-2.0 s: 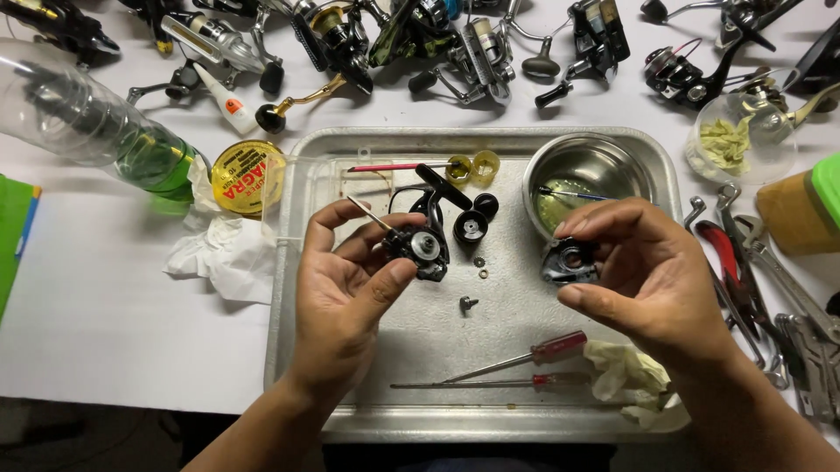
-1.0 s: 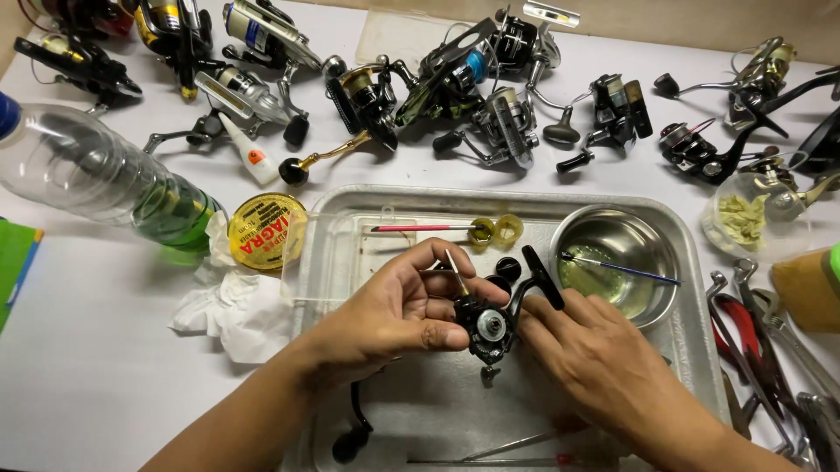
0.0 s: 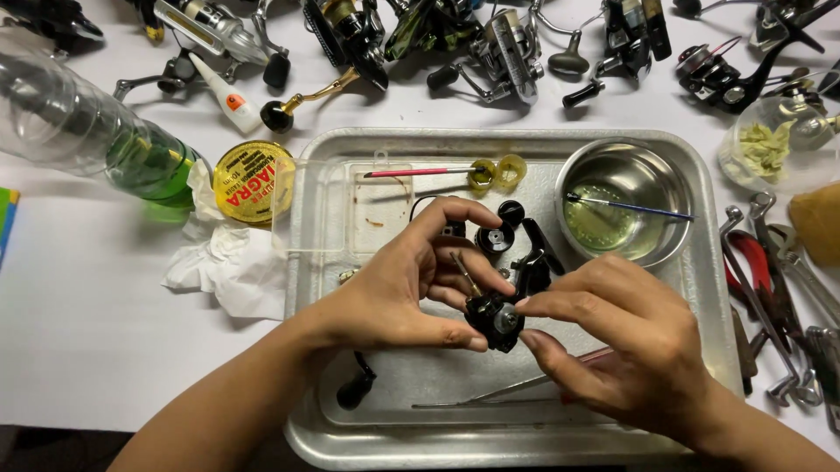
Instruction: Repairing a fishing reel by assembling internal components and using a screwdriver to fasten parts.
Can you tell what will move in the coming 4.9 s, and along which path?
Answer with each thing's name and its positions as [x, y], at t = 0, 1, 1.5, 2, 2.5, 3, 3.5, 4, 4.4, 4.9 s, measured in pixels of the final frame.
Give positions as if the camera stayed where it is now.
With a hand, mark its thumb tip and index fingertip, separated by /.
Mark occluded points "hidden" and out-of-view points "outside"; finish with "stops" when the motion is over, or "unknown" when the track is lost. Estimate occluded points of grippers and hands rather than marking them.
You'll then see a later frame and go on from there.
black fishing reel body with gear and shaft: [499, 316] [494, 313] [484, 280] stops
left hand: [484, 347]/[495, 234] [490, 348]/[500, 235] [481, 303]/[469, 205] stops
right hand: [523, 325]/[520, 307] [511, 322]/[517, 308] [534, 300]/[539, 291] [541, 300]/[567, 313] [542, 286]/[528, 262] [541, 296]/[539, 276] [545, 270]/[551, 271] [530, 311]/[557, 306] [531, 314]/[556, 307] [541, 315]/[559, 331]

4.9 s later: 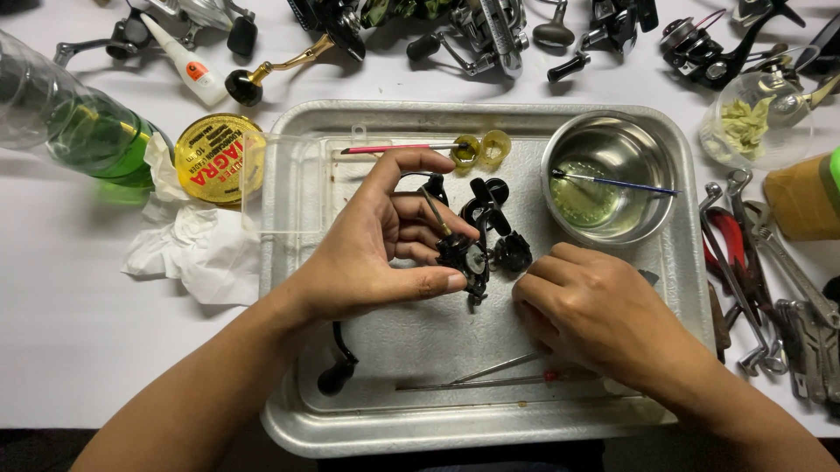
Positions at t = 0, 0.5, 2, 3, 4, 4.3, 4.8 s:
right hand: [525, 294]/[543, 310] [537, 300]/[536, 292] [526, 316]/[530, 308] [536, 281]/[531, 267] [527, 258]/[538, 249] [500, 285]/[526, 256] [507, 271]/[513, 253]

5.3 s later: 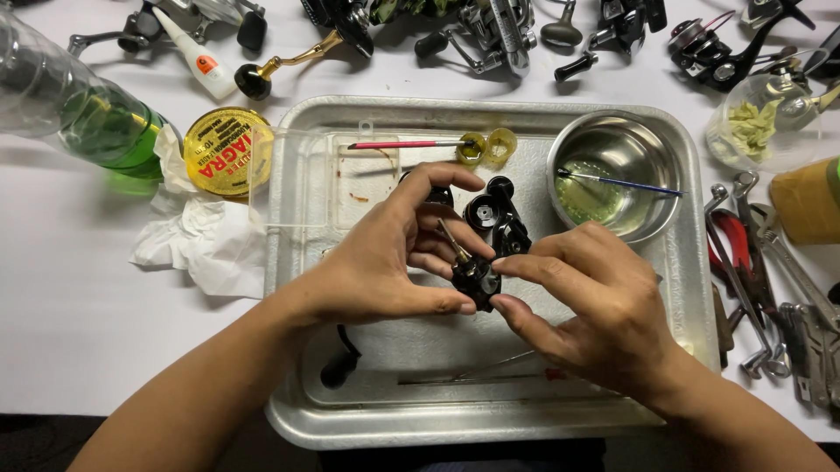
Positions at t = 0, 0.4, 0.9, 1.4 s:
black fishing reel body with gear and shaft: [478, 278] [480, 288] [483, 297] [484, 298]
left hand: [475, 312]/[481, 192] [473, 318]/[493, 202] [476, 329]/[501, 214] [478, 330]/[500, 217]
right hand: [493, 293]/[499, 266] [487, 298]/[499, 272] [485, 312]/[503, 286] [484, 316]/[506, 283]

